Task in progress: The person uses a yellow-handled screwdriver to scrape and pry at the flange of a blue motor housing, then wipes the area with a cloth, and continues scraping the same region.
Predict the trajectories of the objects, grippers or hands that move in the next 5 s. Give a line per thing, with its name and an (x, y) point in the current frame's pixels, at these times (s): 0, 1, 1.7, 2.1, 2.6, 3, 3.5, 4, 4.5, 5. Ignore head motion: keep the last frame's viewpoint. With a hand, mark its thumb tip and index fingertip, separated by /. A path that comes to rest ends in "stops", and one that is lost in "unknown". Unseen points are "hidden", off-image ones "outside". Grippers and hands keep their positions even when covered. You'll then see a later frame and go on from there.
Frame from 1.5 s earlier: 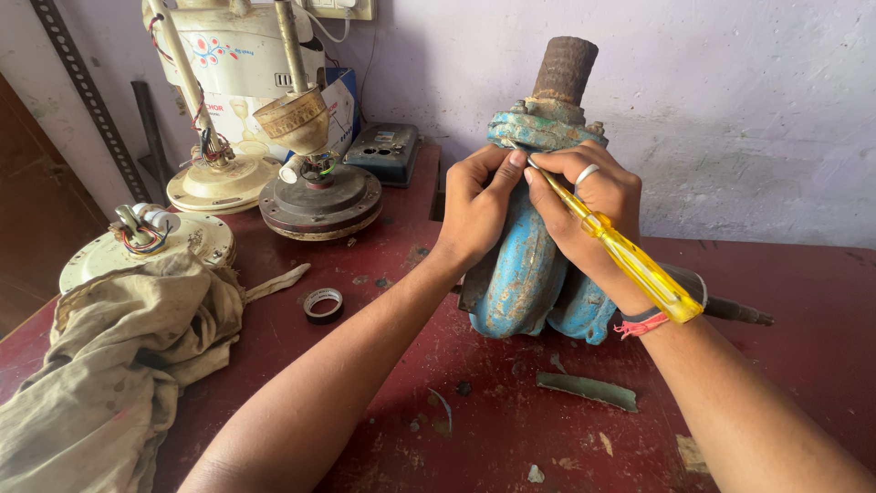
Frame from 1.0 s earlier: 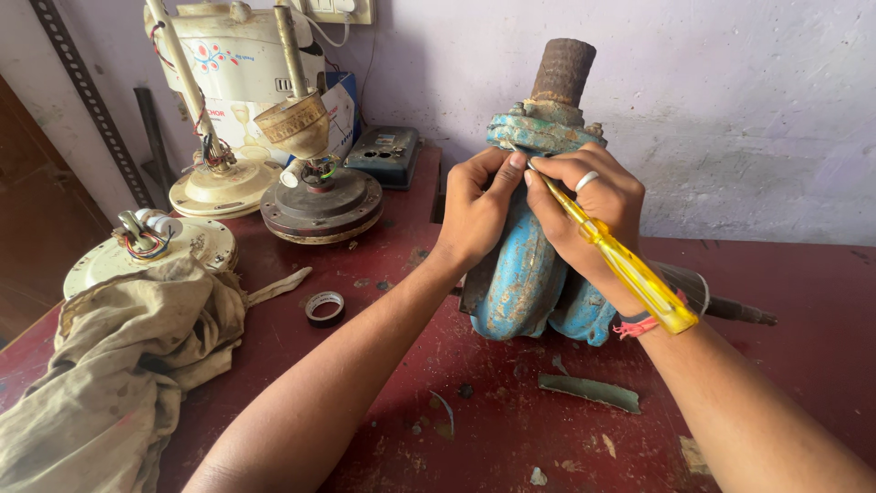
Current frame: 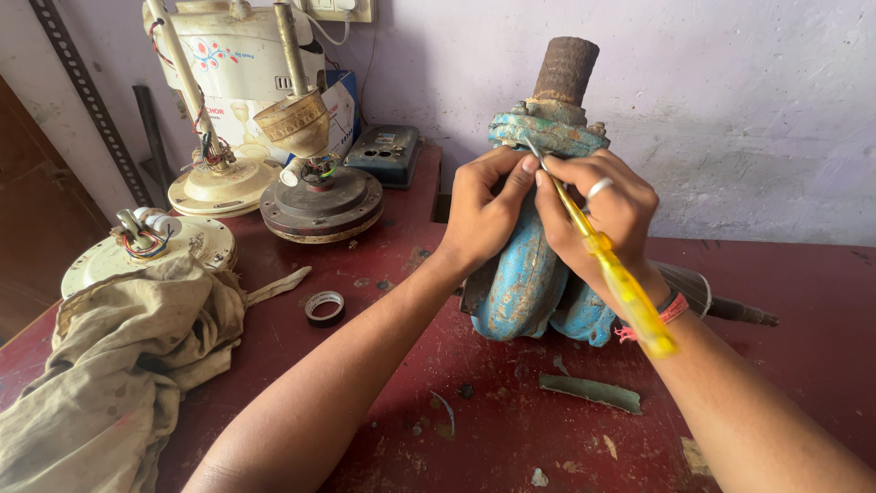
left hand: (532, 159)/(535, 166) (536, 140)/(551, 169) (548, 154)/(554, 180) (544, 154)/(554, 178) (544, 152)/(550, 182) (543, 151)/(549, 178) (550, 153)/(557, 176) (543, 150)/(553, 170) (546, 152)/(552, 172) (547, 163)/(553, 182)
right hand: (540, 170)/(549, 159) (545, 174)/(553, 174) (554, 175)/(562, 181) stops

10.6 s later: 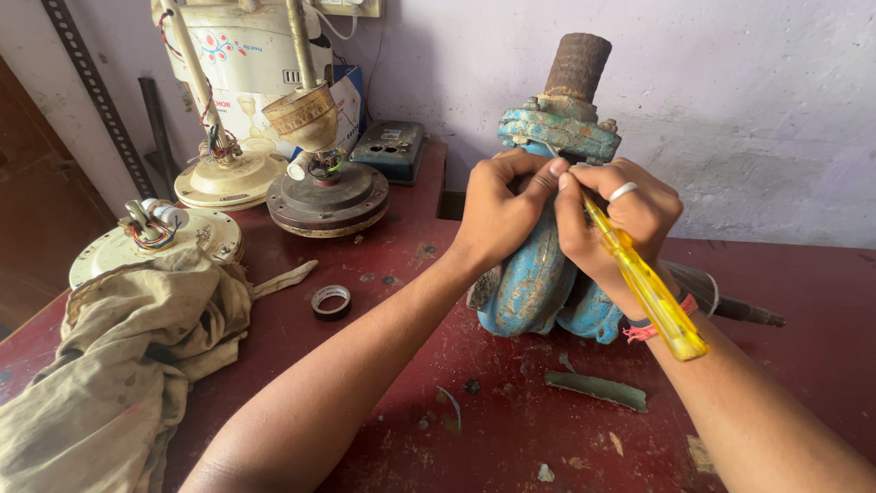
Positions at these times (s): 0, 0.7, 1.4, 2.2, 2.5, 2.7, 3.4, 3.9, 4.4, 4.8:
yellow-handled screwdriver: (624, 252) (619, 245) (619, 243) (634, 243) (643, 243) (632, 250) (623, 247) (626, 244) (623, 256) (627, 257)
left hand: (562, 159)/(558, 166) (557, 160)/(555, 167) (559, 162)/(558, 169) (564, 158)/(561, 174) (567, 156)/(563, 170) (563, 160)/(550, 168) (556, 170)/(556, 168) stops
right hand: (565, 169)/(572, 178) (563, 167)/(570, 178) (563, 169)/(573, 176) (572, 167)/(576, 171) (576, 168)/(580, 170) (574, 173)/(581, 174) (573, 175)/(580, 173) (570, 175)/(579, 173) (575, 172)/(582, 163) (580, 178)/(587, 177)

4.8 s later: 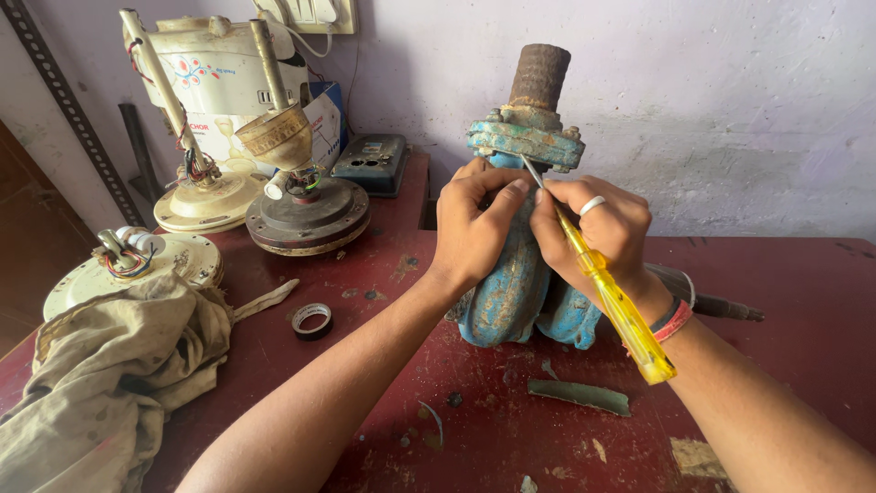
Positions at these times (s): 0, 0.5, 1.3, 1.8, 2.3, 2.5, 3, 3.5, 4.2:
left hand: (520, 186)/(524, 178) (524, 185)/(523, 181) (519, 193)/(524, 181) (519, 197)/(529, 180) (520, 197)/(528, 179) (520, 196)/(528, 182) (522, 195)/(528, 180) (522, 194)/(529, 180) (460, 189)/(455, 170)

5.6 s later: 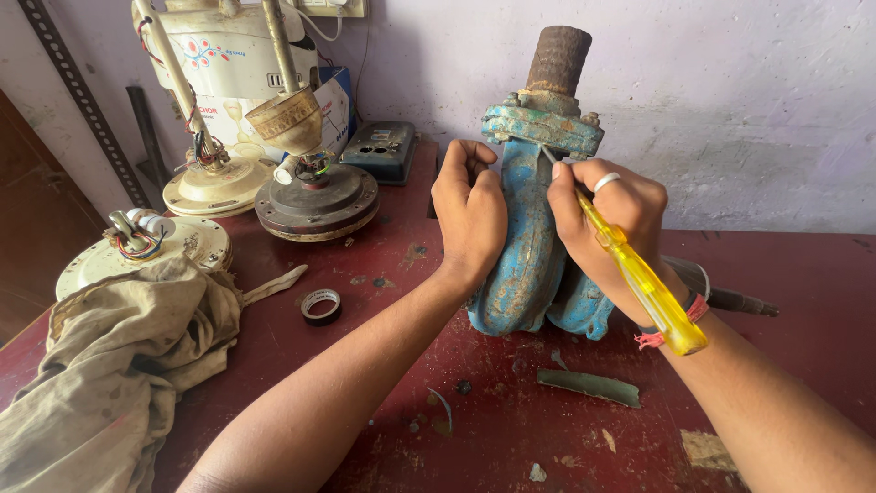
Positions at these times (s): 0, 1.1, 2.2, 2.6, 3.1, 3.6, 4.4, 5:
yellow-handled screwdriver: (620, 248) (754, 406) (749, 282) (750, 285) (754, 289) (749, 290) (722, 296) (718, 301)
dirty beige cloth: (118, 366) (118, 366) (118, 366) (118, 366) (153, 375) (480, 371) (443, 369) (411, 367)
left hand: (482, 174)/(489, 161) (485, 173)/(495, 169) (284, 277)/(257, 254) (262, 278)/(241, 251) (278, 254)/(318, 223) (500, 143)/(501, 135) (569, 175)/(533, 168) (506, 141)/(510, 143)
right hand: (556, 162)/(567, 181) (660, 307)/(659, 308) (735, 296)/(708, 292) (732, 306)/(703, 300) (734, 310)/(704, 300) (731, 311)/(703, 303) (702, 313)/(677, 310) (699, 319)/(674, 315)

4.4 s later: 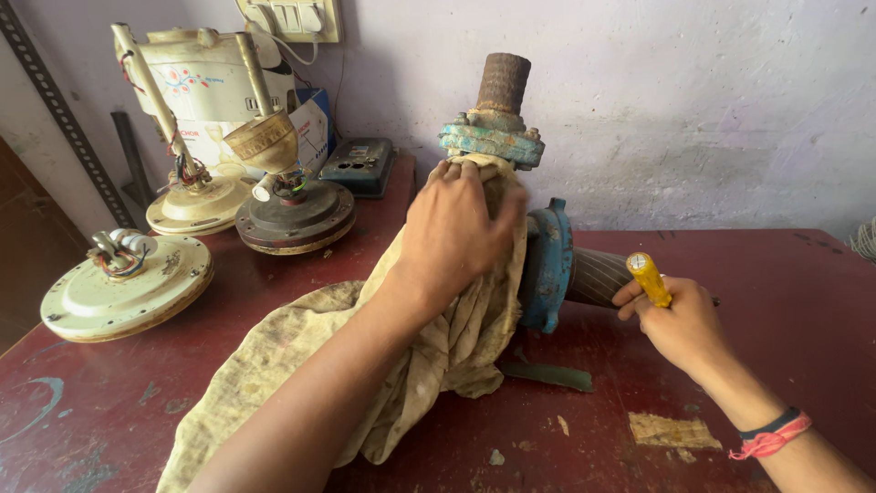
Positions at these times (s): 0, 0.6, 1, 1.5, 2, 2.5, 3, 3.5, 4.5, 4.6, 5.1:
yellow-handled screwdriver: (656, 288) (652, 292) (647, 293) (649, 293) (642, 290) (640, 286) (643, 289) (644, 289) (713, 293) (722, 295) (734, 331)
dirty beige cloth: (376, 342) (353, 342) (362, 350) (367, 335) (357, 333) (356, 340) (348, 346) (347, 367) (351, 382) (347, 383) (354, 386)
left hand: (500, 186)/(473, 181) (445, 159)/(452, 160) (484, 225)/(502, 226) (509, 233)/(513, 240) (503, 205)/(522, 194) (489, 203)/(516, 189) (472, 186)/(500, 183) (460, 325)/(500, 327) (398, 330)/(394, 300) (390, 325)/(376, 297) (495, 182)/(448, 127)
right hand: (640, 304)/(619, 302) (638, 309)/(617, 307) (636, 310)/(615, 309) (641, 312)/(618, 311) (636, 310)/(615, 310) (635, 311)/(613, 311) (635, 312)/(614, 313) (638, 313)/(615, 314) (661, 289)/(636, 282) (669, 287)/(642, 279) (673, 265)/(655, 277)

